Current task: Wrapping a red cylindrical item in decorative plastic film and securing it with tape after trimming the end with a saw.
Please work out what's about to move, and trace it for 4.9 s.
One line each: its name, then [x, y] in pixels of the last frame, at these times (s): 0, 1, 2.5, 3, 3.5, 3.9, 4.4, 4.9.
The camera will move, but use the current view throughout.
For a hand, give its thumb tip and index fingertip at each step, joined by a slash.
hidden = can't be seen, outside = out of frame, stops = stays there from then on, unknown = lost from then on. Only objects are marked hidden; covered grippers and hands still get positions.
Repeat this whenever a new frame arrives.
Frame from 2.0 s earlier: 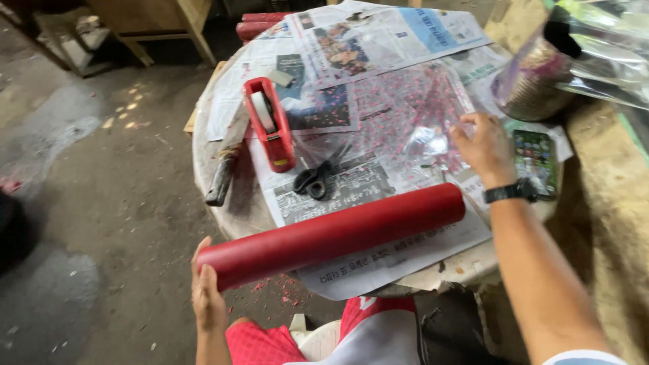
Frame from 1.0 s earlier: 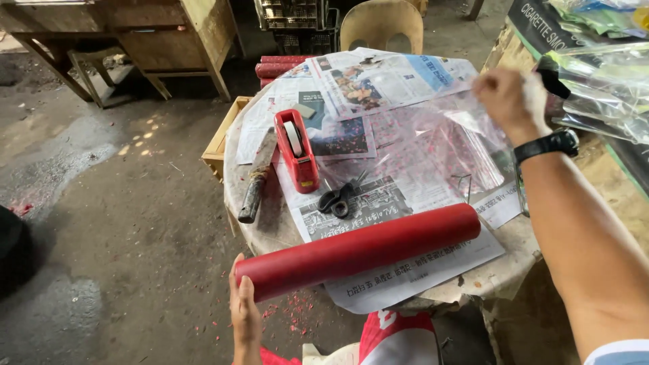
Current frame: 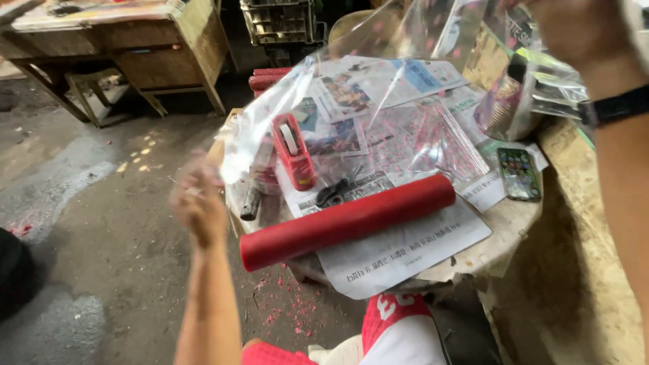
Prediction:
clear pink-dotted film sheet: [375, 91] [344, 211] [321, 136] [343, 184] [325, 158] [304, 125] [334, 179] [339, 196]
left hand: [209, 165]/[219, 168] [208, 271]/[208, 252] [160, 183]/[171, 181] [218, 232]/[225, 233] [184, 178]/[195, 184] [122, 113]/[118, 100] [207, 226]/[199, 213] [212, 246]/[211, 241]
right hand: [508, 4]/[501, 16] [482, 207]/[462, 198] [469, 120]/[467, 125] [453, 173]/[448, 176] [426, 142]/[443, 140] [440, 83]/[440, 91] [446, 158]/[446, 173] [457, 179]/[452, 179]

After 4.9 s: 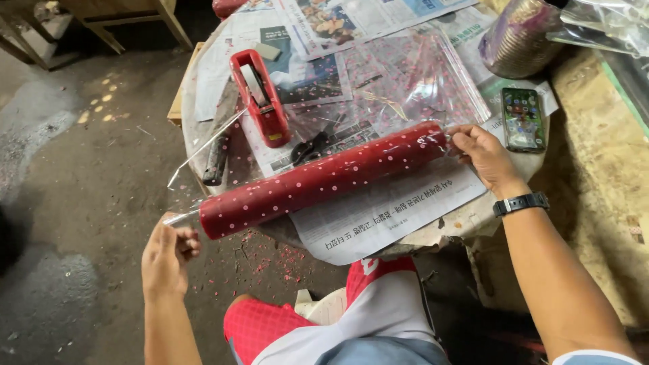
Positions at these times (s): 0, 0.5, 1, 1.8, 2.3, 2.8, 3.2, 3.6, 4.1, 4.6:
large red cylindrical candle: [324, 180] [324, 180] [324, 180] [326, 177] [329, 177] [332, 178] [331, 178] [333, 179] [339, 204] [339, 206]
clear pink-dotted film sheet: [316, 157] [317, 166] [316, 166] [318, 157] [320, 157] [323, 156] [322, 155] [325, 157] [331, 179] [329, 175]
left hand: [169, 224]/[171, 215] [187, 237]/[190, 240] [202, 238]/[202, 241] [276, 217]/[255, 191] [305, 204]/[284, 172] [305, 206]/[285, 170] [307, 209]/[289, 167] [295, 205]/[291, 173] [296, 239]/[294, 186] [305, 241]/[295, 188]
right hand: [457, 134]/[451, 133] [455, 150]/[457, 149] [457, 150]/[459, 149] [459, 149]/[462, 149] [460, 150]/[465, 143] [388, 187]/[361, 145] [383, 181]/[360, 145] [383, 181]/[360, 148] [391, 221]/[366, 173] [384, 227]/[355, 178]

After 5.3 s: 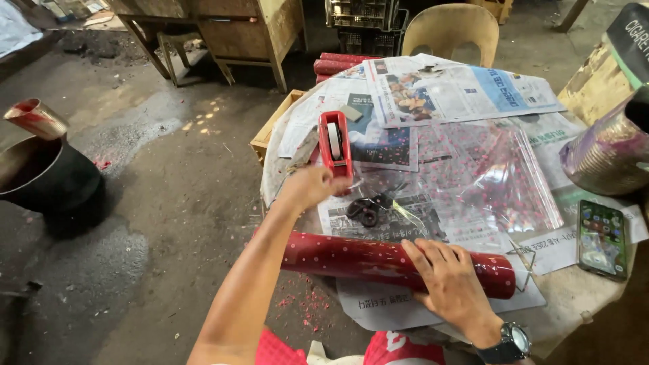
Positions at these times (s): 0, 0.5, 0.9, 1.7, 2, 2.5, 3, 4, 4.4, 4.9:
strip of clear tape: hidden hidden [340, 172] [369, 286] [374, 285] [370, 279] [368, 272] [367, 272] hidden hidden
left hand: [350, 183]/[329, 184] [340, 148]/[343, 159] [339, 174]/[331, 189] [368, 280]/[372, 287] [371, 280]/[374, 283] [370, 286]/[373, 286] [366, 277]/[356, 256] [364, 289]/[361, 259] [377, 312]/[364, 275] [375, 310]/[370, 267]

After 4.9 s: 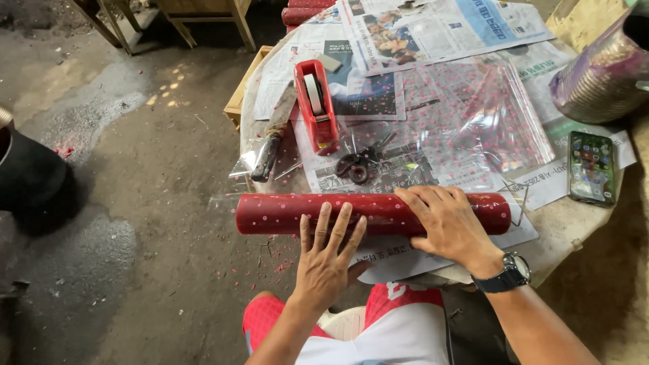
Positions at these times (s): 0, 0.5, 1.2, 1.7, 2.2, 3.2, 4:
large red cylindrical candle: [373, 214] [371, 212] [369, 232] [371, 235] [378, 247] [375, 254] [376, 182]
clear pink-dotted film sheet: [372, 188] [370, 188] [369, 209] [371, 233] [378, 247] [374, 255] [376, 178]
left hand: [375, 263]/[366, 221] [362, 272]/[364, 233] [348, 251]/[337, 205] [341, 259]/[325, 212] [315, 280]/[317, 223] [294, 294]/[296, 238] [298, 211]/[290, 167]
right hand: [414, 242]/[398, 192] [413, 239]/[396, 189] [409, 253]/[419, 207] [429, 257]/[433, 208] [444, 271]/[446, 218] [457, 282]/[449, 228] [454, 188]/[459, 151]

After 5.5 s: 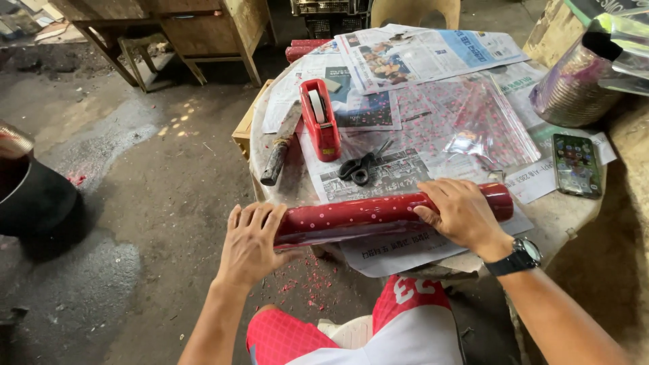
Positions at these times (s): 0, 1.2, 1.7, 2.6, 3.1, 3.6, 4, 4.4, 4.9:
large red cylindrical candle: [373, 218] [385, 240] [381, 212] [385, 221] [387, 224] [388, 226] [388, 229] [387, 227] [389, 233]
clear pink-dotted film sheet: [369, 219] [383, 241] [379, 213] [382, 223] [383, 226] [384, 228] [385, 231] [383, 229] [385, 235]
left hand: [307, 255]/[286, 206] [326, 280]/[320, 225] [325, 244]/[315, 199] [334, 257]/[312, 209] [338, 226]/[322, 215] [338, 216]/[326, 221] [337, 220]/[326, 224] [337, 225]/[328, 229] [348, 237]/[341, 221]
right hand: [414, 211]/[418, 185] [446, 263]/[439, 212] [441, 234]/[434, 186] [416, 213]/[420, 181] [410, 213]/[418, 207] [417, 204]/[424, 205] [420, 208]/[421, 202] [405, 248]/[394, 192] [415, 258]/[399, 206]

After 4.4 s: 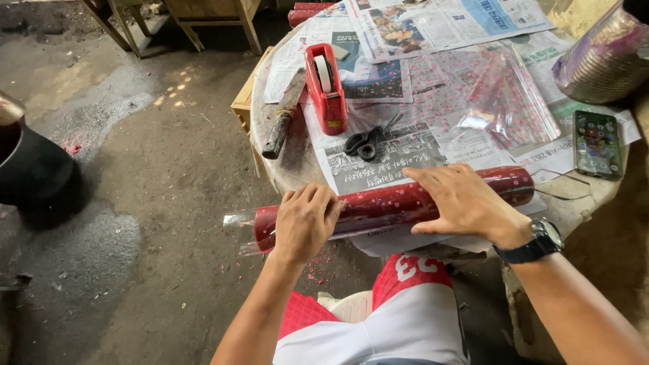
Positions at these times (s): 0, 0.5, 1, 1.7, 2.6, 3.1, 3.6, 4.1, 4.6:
large red cylindrical candle: [393, 206] [395, 212] [391, 208] [383, 192] [386, 196] [385, 190] [384, 189] [388, 188] [390, 186]
clear pink-dotted film sheet: [389, 208] [391, 214] [389, 210] [380, 194] [381, 198] [382, 192] [381, 191] [384, 191] [387, 188]
strip of clear tape: hidden hidden hidden hidden hidden hidden hidden [331, 104] [354, 157]
left hand: [341, 203]/[331, 207] [353, 216]/[346, 199] [342, 240]/[336, 199] [344, 223]/[333, 181] [351, 192]/[331, 188] [320, 112]/[311, 120] [331, 89]/[322, 98] [336, 107]/[332, 114] [351, 150]/[358, 161]
right hand: [412, 228]/[403, 169] [421, 238]/[406, 184] [421, 232]/[408, 182] [403, 193]/[404, 180] [398, 191]/[397, 172] [398, 190]/[394, 168] [399, 189]/[397, 169] [401, 184]/[399, 168] [398, 182]/[397, 166]

